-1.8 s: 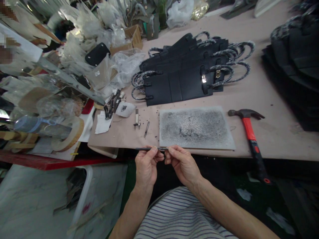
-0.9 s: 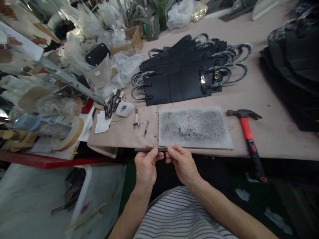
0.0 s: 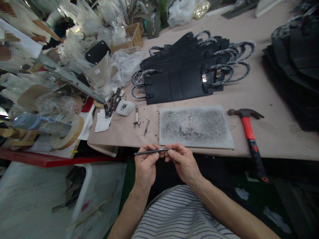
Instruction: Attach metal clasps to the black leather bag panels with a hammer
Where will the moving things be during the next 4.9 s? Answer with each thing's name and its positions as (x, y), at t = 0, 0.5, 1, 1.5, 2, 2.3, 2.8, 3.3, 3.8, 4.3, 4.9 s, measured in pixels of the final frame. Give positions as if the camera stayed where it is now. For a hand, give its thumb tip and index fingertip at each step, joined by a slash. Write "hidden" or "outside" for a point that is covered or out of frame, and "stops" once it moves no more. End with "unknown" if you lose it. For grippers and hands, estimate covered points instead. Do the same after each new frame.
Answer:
flat dark metal chisel: (151, 152) (150, 145) (143, 116) (149, 112) stops
black leather bag panel with handles: (180, 86) (180, 86) (180, 86) (180, 86) (180, 86) (178, 84) (189, 78) (174, 135) (183, 99) (181, 104) (177, 109)
left hand: (159, 154)/(155, 151) (156, 144)/(152, 141) (147, 120)/(147, 119) (147, 117)/(146, 116) (147, 107)/(145, 107) (144, 99)/(145, 95) (146, 100)/(145, 106) (117, 139)/(126, 141) (163, 65)/(168, 53) (167, 126)/(162, 117) (169, 132)/(163, 121)
right hand: (168, 151)/(167, 149) (165, 149)/(165, 146) (195, 126)/(194, 123) (198, 125)/(197, 120) (198, 125)/(197, 121) (199, 125)/(197, 119) (200, 123)/(201, 116) (232, 130)/(224, 129) (184, 149)/(180, 135) (183, 149)/(173, 141) (182, 155)/(173, 148)

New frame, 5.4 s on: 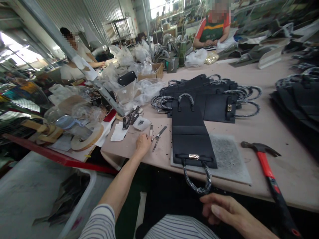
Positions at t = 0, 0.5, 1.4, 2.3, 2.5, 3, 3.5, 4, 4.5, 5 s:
steel punch with wide pronged head: (151, 132) (151, 132) (164, 149) (168, 150) (168, 151) (168, 153) (172, 152) (178, 152) stops
claw hammer with red and black handle: (270, 177) (270, 177) (270, 177) (270, 177) (270, 177) (270, 177) (270, 177) (270, 177) (271, 175) (276, 169)
left hand: (151, 137)/(149, 138) (153, 136)/(151, 137) (171, 153)/(171, 150) (175, 155)/(175, 151) (175, 155)/(175, 151) (175, 156)/(175, 153) (177, 156)/(179, 153) (181, 155)/(183, 153) stops
right hand: (212, 208)/(202, 202) (195, 167)/(192, 154) (193, 167)/(192, 154) (193, 166)/(192, 153) (193, 167)/(192, 153) (194, 167)/(192, 153) (194, 167)/(192, 152) (194, 167)/(192, 153) (257, 162)/(264, 160) (259, 153)/(251, 157)

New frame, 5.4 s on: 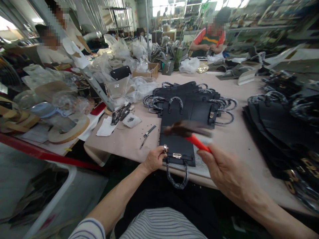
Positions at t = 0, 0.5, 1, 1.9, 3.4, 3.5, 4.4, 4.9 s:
steel punch with wide pronged head: (165, 149) (164, 151) (165, 151) (161, 146) (179, 150) (179, 151) (182, 153) (182, 153)
claw hammer with red and black handle: (209, 153) (193, 156) (240, 164) (244, 171) stops
left hand: (164, 154)/(168, 152) (164, 154)/(168, 153) (165, 154)/(168, 150) (164, 149)/(166, 147) (187, 153)/(187, 151) (187, 154)/(188, 151) (189, 156)/(191, 154) (189, 156)/(191, 154)
right hand: (199, 154)/(205, 163) (199, 152)/(205, 162) (237, 160)/(238, 168) (171, 158)/(172, 145) (200, 167)/(191, 162) stops

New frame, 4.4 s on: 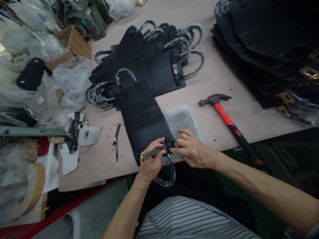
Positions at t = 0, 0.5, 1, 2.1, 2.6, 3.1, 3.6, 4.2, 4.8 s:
steel punch with wide pronged head: (153, 153) (154, 151) (157, 158) (164, 150) (164, 149) (164, 146) (166, 146) (165, 148) (178, 162)
claw hammer with red and black handle: (231, 125) (231, 125) (231, 125) (225, 122) (231, 134) (242, 165) (289, 200) (224, 119) (224, 123)
left hand: (163, 150)/(164, 147) (164, 149)/(164, 146) (164, 151)/(166, 149) (168, 149)/(171, 147) (167, 150)/(170, 148) (167, 149)/(170, 148) (168, 149)/(170, 148) (168, 150)/(171, 147) (170, 151)/(174, 150)
right hand: (181, 154)/(170, 153) (181, 153)/(171, 153) (184, 149)/(172, 148) (214, 126)/(215, 118) (219, 127)/(223, 131) (238, 204)/(251, 201) (272, 235)/(270, 220) (216, 120)/(215, 118) (170, 156)/(166, 138)

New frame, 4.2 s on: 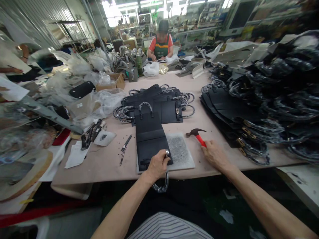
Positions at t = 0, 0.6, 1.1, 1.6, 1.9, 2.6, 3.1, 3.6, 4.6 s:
steel punch with wide pronged head: (167, 154) (173, 166) (132, 145) stops
left hand: (168, 159)/(170, 156) (169, 159)/(172, 158) (132, 150)/(130, 152) (143, 174)/(151, 161) (144, 170)/(151, 160) (143, 166)/(149, 164) (140, 169)/(149, 165) (143, 169)/(148, 156) (122, 147)/(121, 147)
right hand: (201, 146)/(201, 146) (168, 166)/(167, 151) (166, 166)/(166, 151) (167, 169)/(160, 167) (167, 167)/(161, 167) (163, 162)/(161, 162) (172, 166)/(162, 166) (171, 165)/(161, 154) (171, 161)/(164, 150)

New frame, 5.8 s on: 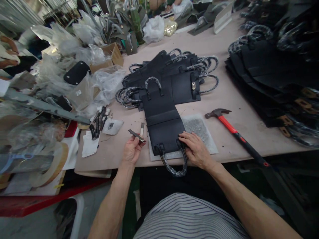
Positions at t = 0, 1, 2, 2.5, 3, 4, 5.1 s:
flat dark metal chisel: (136, 135) (158, 143) (160, 143) (161, 144) (164, 143) stops
claw hammer with red and black handle: (233, 132) (233, 132) (233, 132) (233, 132) (233, 132) (234, 141) (203, 154)
left hand: (139, 137)/(138, 135) (162, 145)/(162, 143) (163, 145)/(165, 143) (164, 145)/(165, 143) (166, 144)/(168, 143) stops
right hand: (188, 149)/(177, 139) (188, 150)/(178, 140) (188, 150)/(178, 140) (188, 149)/(178, 140) (188, 149)/(178, 140) (222, 139)/(227, 140) (210, 155)/(217, 160)

